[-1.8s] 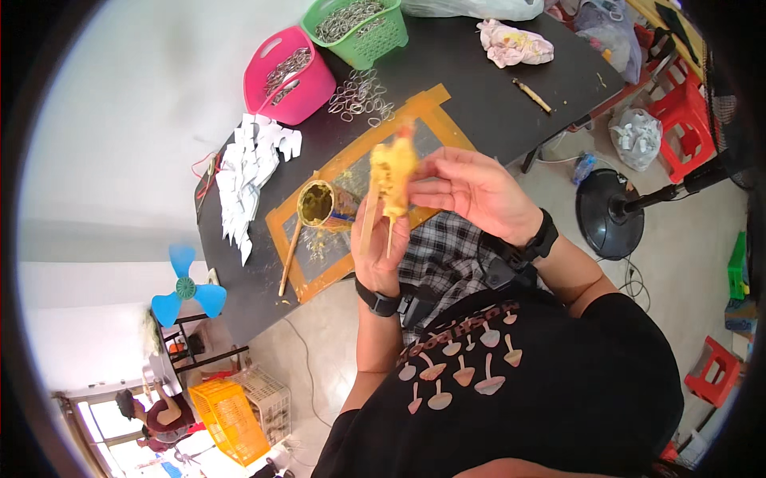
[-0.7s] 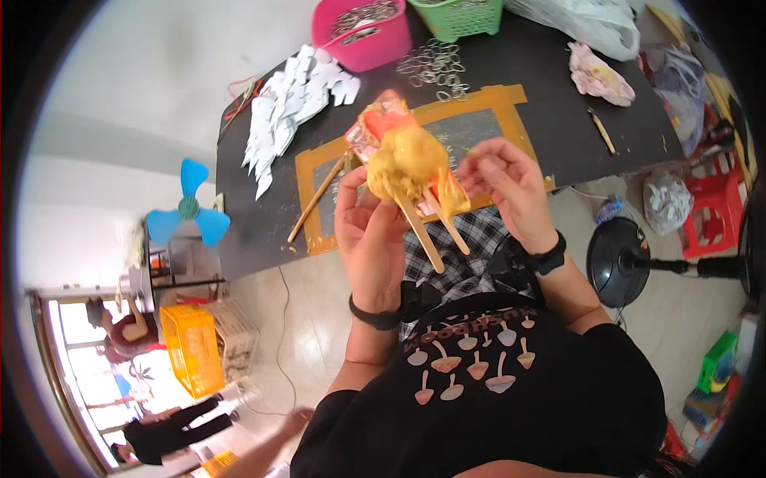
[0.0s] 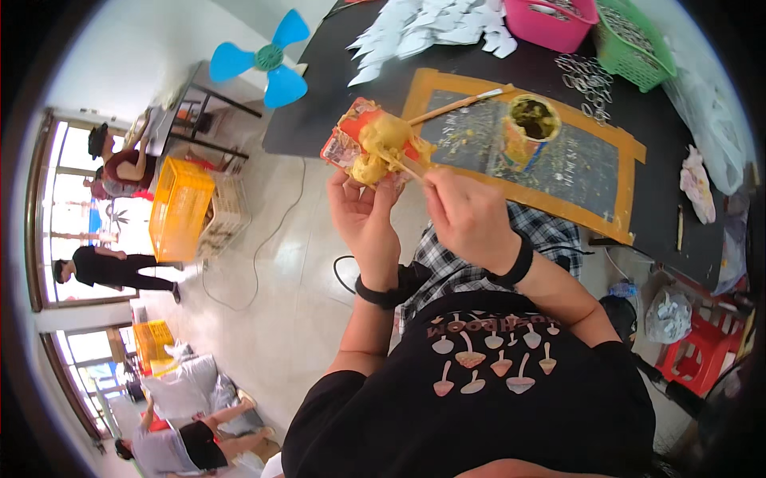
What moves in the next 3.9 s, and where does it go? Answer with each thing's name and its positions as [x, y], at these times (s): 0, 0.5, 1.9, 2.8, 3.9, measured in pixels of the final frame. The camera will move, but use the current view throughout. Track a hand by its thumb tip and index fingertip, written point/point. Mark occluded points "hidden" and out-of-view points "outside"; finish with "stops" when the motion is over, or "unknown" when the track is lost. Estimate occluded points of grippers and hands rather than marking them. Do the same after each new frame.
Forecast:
red-orange cardboard piece: [357, 131] [331, 144] [350, 117] [360, 116] [364, 74]
pair of wooden sticks with yellow glue: [407, 165] [397, 172] [405, 155] [404, 144] [396, 118]
left hand: [386, 177]/[361, 161] [354, 174]/[341, 162] [366, 159]/[350, 140] [389, 161]/[370, 142] [428, 106]/[431, 91]
right hand: [432, 192]/[433, 184] [426, 186]/[426, 179] [432, 168]/[440, 162] [427, 148]/[421, 162] [403, 132]/[406, 146]

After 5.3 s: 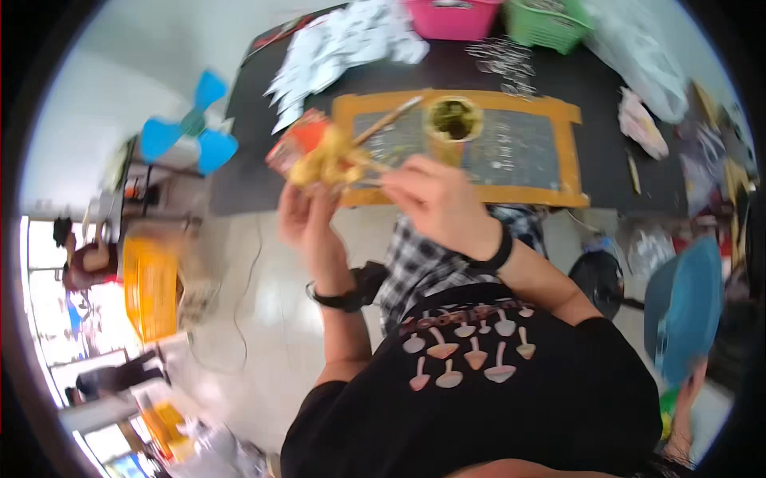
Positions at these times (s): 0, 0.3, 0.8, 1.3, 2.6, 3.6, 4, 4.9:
red-orange cardboard piece: [302, 141] [298, 146] [303, 144] [308, 124] [608, 103] [588, 75] [587, 54] [448, 21]
pair of wooden sticks with yellow glue: [369, 171] [358, 169] [358, 172] [374, 164] [629, 103] [639, 92] [623, 107] [530, 80]
left hand: [320, 186]/[303, 168] [312, 191]/[298, 171] [314, 193]/[299, 173] [328, 183]/[303, 158] [602, 100]/[594, 75] [583, 85]/[577, 62] [576, 78]/[565, 53] [461, 91]/[432, 55]
right hand: [400, 191]/[396, 181] [382, 201]/[372, 191] [387, 211]/[375, 193] [402, 210]/[390, 188] [637, 127]/[643, 130] [650, 102]/[644, 121] [637, 128]/[630, 135] [537, 105]/[548, 106]

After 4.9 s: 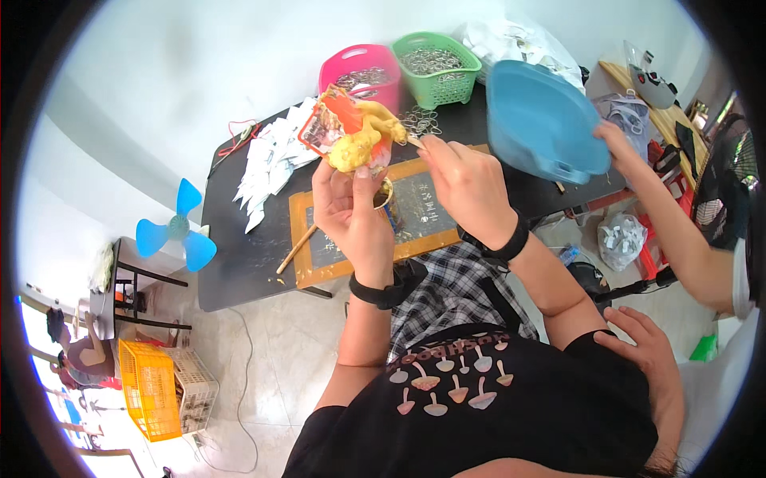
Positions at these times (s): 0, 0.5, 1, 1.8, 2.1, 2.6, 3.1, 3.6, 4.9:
red-orange cardboard piece: [341, 119] [355, 136] [332, 113] [342, 130] [343, 128] [343, 130] [346, 134] [334, 120] [360, 134]
pair of wooden sticks with yellow glue: [413, 140] [451, 72] [423, 153] [428, 148] [412, 116] [428, 119] [426, 97] [390, 159] [411, 160]
left hand: [361, 167]/[338, 147] [347, 177]/[331, 155] [332, 160]/[314, 138] [321, 164]/[319, 144] [319, 166]/[312, 139] [328, 163]/[324, 139] [323, 167]/[316, 143] [331, 158]/[316, 139] [349, 173]/[335, 147]
right hand: [424, 157]/[432, 154] [469, 90]/[453, 103] [442, 159]/[449, 162] [443, 139]/[441, 166] [425, 130]/[430, 137] [449, 121]/[437, 148] [449, 111]/[440, 126] [412, 156]/[409, 182] [429, 163]/[419, 175]

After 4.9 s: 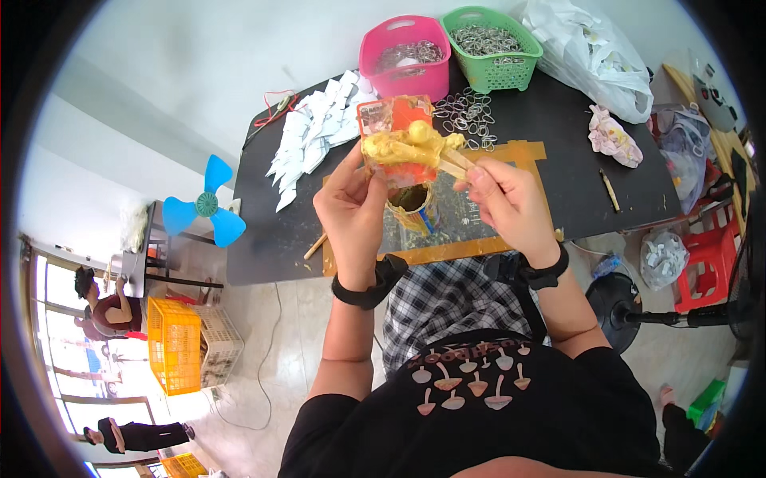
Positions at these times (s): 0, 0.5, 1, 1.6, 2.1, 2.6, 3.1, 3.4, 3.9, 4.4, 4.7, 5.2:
red-orange cardboard piece: [396, 125] [387, 129] [422, 135] [428, 147] [448, 148] [515, 182] [592, 192] [599, 206] [590, 198] [569, 199] [562, 203] [530, 207]
pair of wooden sticks with yellow glue: [452, 163] [438, 164] [433, 160] [522, 144] [490, 172] [553, 146] [684, 196] [648, 232] [623, 216] [592, 196] [579, 191] hidden
left hand: [382, 169]/[368, 138] [384, 175]/[367, 136] [398, 173]/[387, 136] [405, 167]/[396, 133] [452, 169]/[444, 135] [509, 177]/[503, 143] [561, 186]/[569, 148] [589, 170]/[590, 156] [602, 173]/[602, 173] [564, 172]/[560, 181] [553, 174]/[545, 182] [527, 168]/[526, 162]
right hand: [473, 170]/[460, 181] [452, 173]/[448, 172] [450, 159]/[444, 177] [539, 153]/[520, 157] [508, 197]/[507, 180] [554, 170]/[562, 161] [681, 212]/[684, 209] [651, 245]/[654, 239] [622, 236]/[625, 230] [593, 210]/[595, 208] [580, 207]/[581, 206] [580, 197]/[581, 184]

